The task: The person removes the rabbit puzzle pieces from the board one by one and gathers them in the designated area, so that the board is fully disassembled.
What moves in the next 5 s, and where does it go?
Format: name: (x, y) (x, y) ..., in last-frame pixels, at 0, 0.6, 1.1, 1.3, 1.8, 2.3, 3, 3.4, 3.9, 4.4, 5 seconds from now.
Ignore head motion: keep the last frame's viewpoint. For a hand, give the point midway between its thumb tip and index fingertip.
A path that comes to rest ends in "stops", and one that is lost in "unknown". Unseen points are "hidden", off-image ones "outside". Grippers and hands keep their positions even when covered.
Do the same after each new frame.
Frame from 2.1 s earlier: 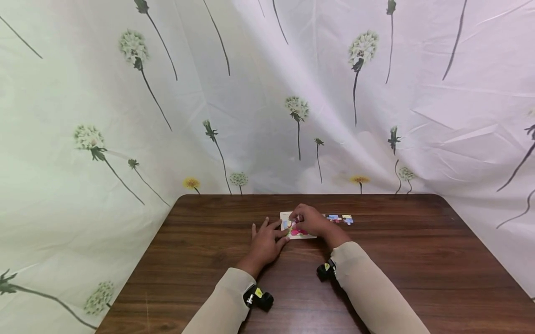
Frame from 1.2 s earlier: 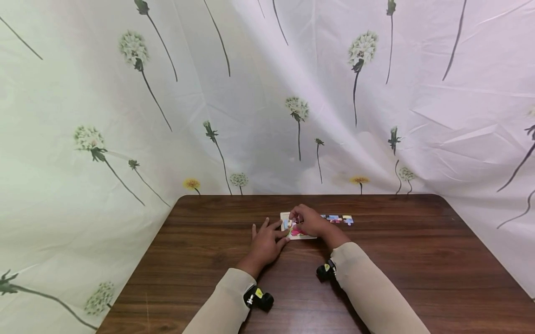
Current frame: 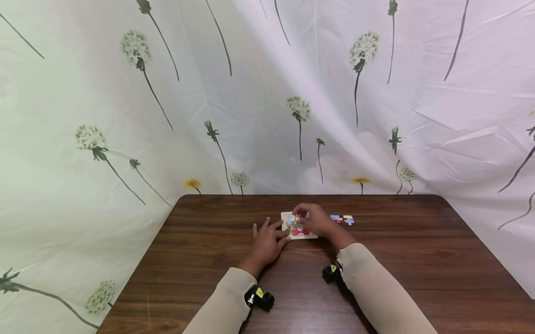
light blue and yellow puzzle piece: (291, 220) (302, 218) (316, 218) (319, 219) (322, 222) (323, 225) (324, 229) (324, 229) (323, 229) (323, 229) hidden
right hand: (284, 218) (295, 217) (309, 217) (312, 217) (316, 220) (316, 226) (316, 226) (316, 229) (315, 226) (306, 222) (295, 220)

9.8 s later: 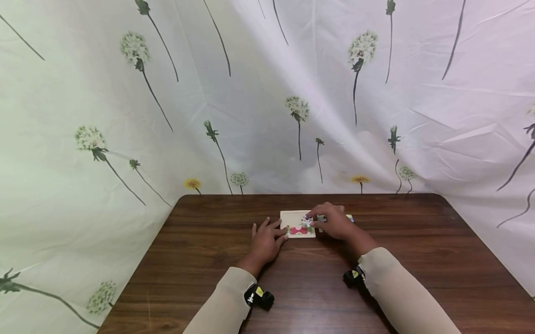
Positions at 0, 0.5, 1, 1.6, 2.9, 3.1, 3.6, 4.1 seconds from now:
white rabbit face puzzle piece: (307, 222) (319, 223) (328, 223) (334, 225) (336, 229) stops
right hand: (297, 220) (306, 220) (317, 217) (324, 222) (327, 228) (327, 226) (321, 222) (311, 219)

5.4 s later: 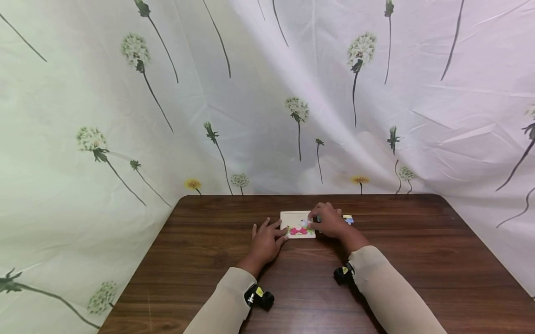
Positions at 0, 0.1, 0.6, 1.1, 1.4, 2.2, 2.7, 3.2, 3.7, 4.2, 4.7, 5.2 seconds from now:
pale blue and white puzzle piece: (306, 224) (306, 224) (305, 223) (305, 222) (306, 222) (307, 220) (315, 220) (330, 220) (338, 221) (345, 222) (348, 225) (349, 228)
right hand: (297, 223) (297, 224) (297, 224) (297, 222) (298, 222) (299, 218) (308, 217) (322, 218) (331, 219) (337, 221) (340, 223) (341, 224)

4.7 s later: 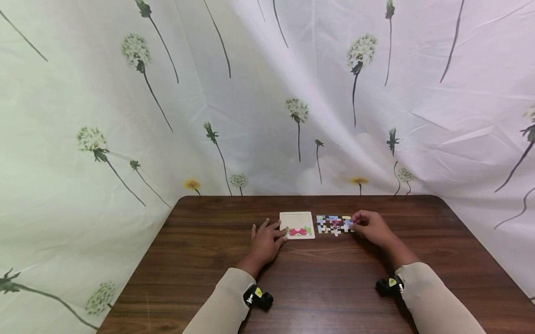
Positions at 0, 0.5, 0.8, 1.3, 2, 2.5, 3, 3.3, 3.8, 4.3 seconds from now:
right hand: (340, 224) (341, 225) (341, 226) (341, 224) (330, 218) (315, 218) (300, 219) (293, 220) (284, 222) (279, 224)

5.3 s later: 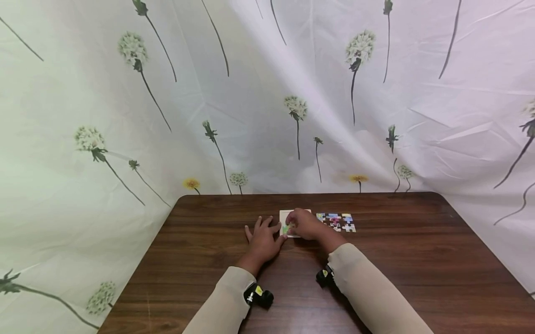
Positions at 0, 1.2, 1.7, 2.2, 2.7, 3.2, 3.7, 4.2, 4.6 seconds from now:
green and pink corner puzzle piece: (286, 229) (286, 229) (286, 228) (287, 229) (287, 228) (292, 227) (300, 227) (311, 226) (318, 229)
right hand: (276, 229) (276, 227) (275, 226) (277, 224) (277, 224) (281, 222) (290, 222) (302, 222) (308, 224)

